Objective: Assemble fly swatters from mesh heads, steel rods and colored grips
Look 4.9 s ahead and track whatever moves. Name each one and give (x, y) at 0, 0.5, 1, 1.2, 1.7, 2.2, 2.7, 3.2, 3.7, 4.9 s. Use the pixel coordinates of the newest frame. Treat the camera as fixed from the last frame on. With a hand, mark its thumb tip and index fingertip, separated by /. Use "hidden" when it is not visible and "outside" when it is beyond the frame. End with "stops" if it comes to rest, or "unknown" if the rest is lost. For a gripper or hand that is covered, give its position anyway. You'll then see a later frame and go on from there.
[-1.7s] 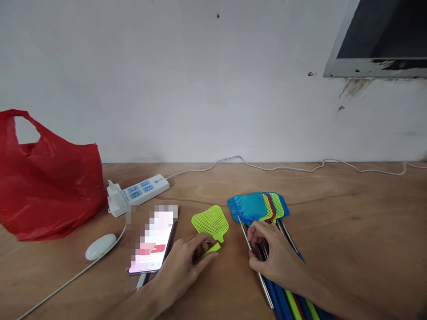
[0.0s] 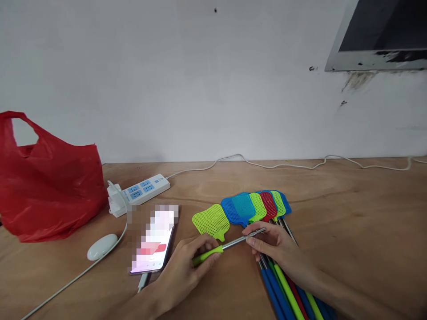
lime green mesh swatter head: (211, 221) (211, 221) (211, 221) (212, 222) (217, 224) (218, 243) (217, 232) (213, 223) (209, 221) (212, 225)
steel rod: (237, 241) (243, 235) (262, 232) (275, 235) (271, 241) (272, 242) (270, 246) (270, 269) (268, 265) (268, 265)
lime green grip: (207, 255) (220, 252) (249, 276) (293, 278) (297, 284) (299, 286) (305, 289) (316, 300) stops
left hand: (220, 254)/(218, 257) (221, 253)/(216, 262) (216, 251)/(221, 248) (216, 247)/(221, 231) (218, 242)/(214, 221) (221, 273)/(208, 239) (220, 250)/(213, 224) (220, 239)/(209, 217) (202, 214)/(201, 202) (212, 224)/(206, 200)
right hand: (245, 240)/(244, 237) (259, 219)/(254, 223) (264, 217)/(259, 226) (267, 210)/(265, 225) (258, 219)/(255, 233) (259, 220)/(256, 235) (255, 224)/(250, 231) (249, 255)/(244, 253) (247, 251)/(245, 249) (245, 248)/(243, 248)

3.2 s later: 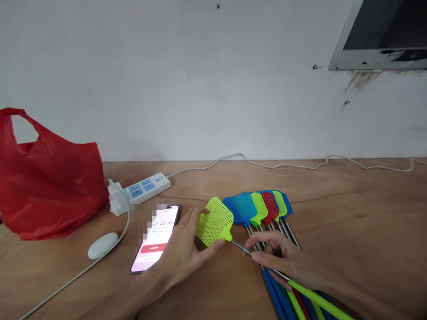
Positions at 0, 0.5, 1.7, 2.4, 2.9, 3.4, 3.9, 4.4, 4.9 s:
lime green mesh swatter head: (215, 222) (211, 220) (214, 224) (232, 187) (217, 207) (217, 207) (231, 206) stops
steel rod: (272, 268) (270, 264) (270, 264) (258, 237) (234, 246) (234, 246) (238, 248) stops
lime green grip: (319, 300) (317, 299) (318, 299) (286, 287) (251, 288) (251, 288) (244, 291) stops
blue grip: hidden hidden hidden hidden hidden hidden hidden (324, 297) (319, 285)
left hand: (221, 238)/(211, 216) (203, 213)/(203, 200) (214, 223)/(207, 199) (209, 223)/(208, 209) (213, 237)/(217, 234) (230, 265)/(243, 244) (232, 280)/(245, 247) (228, 268)/(239, 246) (227, 268)/(238, 246)
right hand: (251, 254)/(246, 252) (249, 250)/(246, 248) (247, 247)/(245, 247) (249, 235)/(249, 239) (251, 242)/(250, 250) (256, 233)/(267, 246) (257, 229)/(268, 242) (267, 225)/(267, 231) (292, 231)/(295, 234)

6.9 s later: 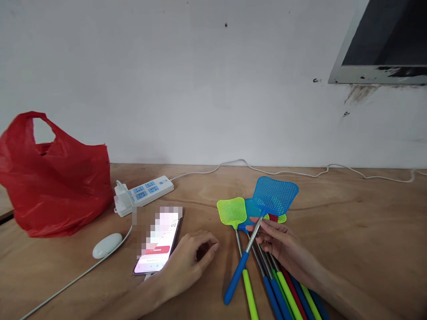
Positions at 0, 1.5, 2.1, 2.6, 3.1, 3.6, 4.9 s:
blue mesh swatter head: (274, 196) (298, 202) (295, 203) (286, 221) (301, 218) (310, 213) (326, 198)
steel rod: (254, 236) (249, 238) (250, 238) (241, 249) (254, 244) (260, 246) (273, 228)
blue grip: (236, 277) (208, 264) (211, 266) (214, 266) (222, 263) (229, 268) (216, 269)
left hand: (218, 245)/(218, 257) (228, 258)/(211, 275) (226, 264)/(218, 280) (231, 264)/(220, 281) (230, 265)/(221, 283) (237, 258)/(221, 285) (233, 276)/(213, 287)
right hand: (260, 222)/(251, 220) (272, 216)/(273, 221) (277, 211)/(269, 220) (256, 233)/(250, 244) (255, 237)/(247, 244) (264, 234)/(256, 244) (286, 212)/(280, 220)

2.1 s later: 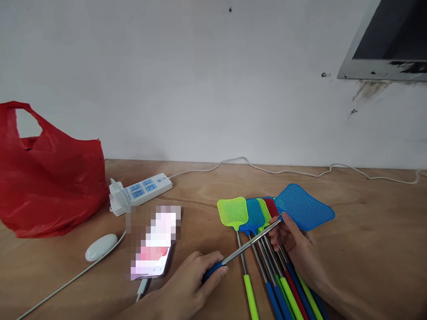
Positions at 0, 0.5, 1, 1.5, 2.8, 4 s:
blue mesh swatter head: (302, 207) (292, 226) (309, 224) (319, 220) (337, 203) (250, 202)
steel rod: (252, 242) (243, 253) (257, 250) (264, 252) (277, 233) (291, 280)
blue grip: (211, 271) (214, 271) (222, 268) (230, 277) (216, 275) hidden
left hand: (227, 269)/(217, 285) (232, 269)/(220, 286) (231, 270)/(221, 288) (239, 266)/(221, 293) (234, 283)/(213, 293) (206, 267)/(210, 271)
right hand: (281, 215)/(272, 223) (259, 238)/(252, 248) (259, 243)/(248, 249) (269, 240)/(259, 249) (292, 216)/(284, 224) (264, 234)/(275, 263)

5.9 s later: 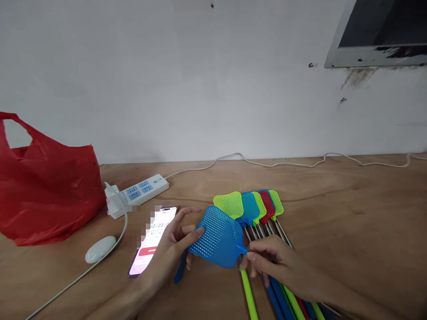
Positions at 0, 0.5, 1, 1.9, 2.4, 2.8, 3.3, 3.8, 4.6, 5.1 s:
blue mesh swatter head: (217, 237) (213, 233) (220, 228) (209, 257) (224, 236) (220, 228) (197, 214) (201, 219) (191, 217) (191, 217)
steel rod: (294, 284) (291, 283) (301, 278) (287, 259) (290, 259) (286, 257) (286, 254) (286, 256) (286, 262) (270, 264)
left hand: (205, 226)/(200, 214) (195, 219)/(195, 222) (203, 236)/(207, 220) (211, 231)/(206, 242) (206, 226)/(204, 213) (213, 235)/(212, 230) (192, 225)/(195, 210) (212, 247)/(208, 224) (192, 237)/(197, 222) (205, 244)/(210, 236)
right hand: (244, 254)/(250, 278) (245, 250)/(235, 276) (251, 243)/(268, 265) (255, 230)/(250, 245) (255, 241)/(241, 235) (251, 246)/(239, 224) (251, 238)/(241, 227) (250, 238)/(242, 240) (259, 219)/(255, 248) (264, 212)/(265, 237)

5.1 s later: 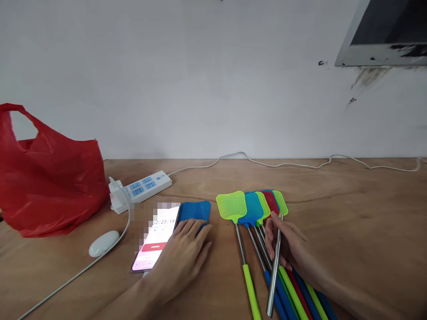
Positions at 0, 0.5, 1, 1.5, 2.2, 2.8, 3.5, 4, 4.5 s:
steel rod: (275, 265) (262, 263) (241, 269) (211, 263) (221, 269) stops
blue fly swatter: hidden hidden hidden hidden hidden hidden (303, 259) (305, 253) (312, 229)
left hand: (208, 242)/(213, 234) (209, 242)/(214, 240) (209, 241)/(213, 243) (210, 247)/(221, 238) (217, 261)/(229, 255) (216, 254)/(224, 255) (215, 255)/(224, 255) (215, 255)/(221, 258) (215, 256)/(221, 259)
right hand: (269, 212)/(270, 238) (260, 223)/(253, 230) (249, 254)/(245, 216) (255, 240)/(246, 239) (252, 260)/(247, 262) (258, 241)/(260, 252) (285, 231)/(288, 237) (292, 231)/(301, 237) (300, 212)/(308, 217)

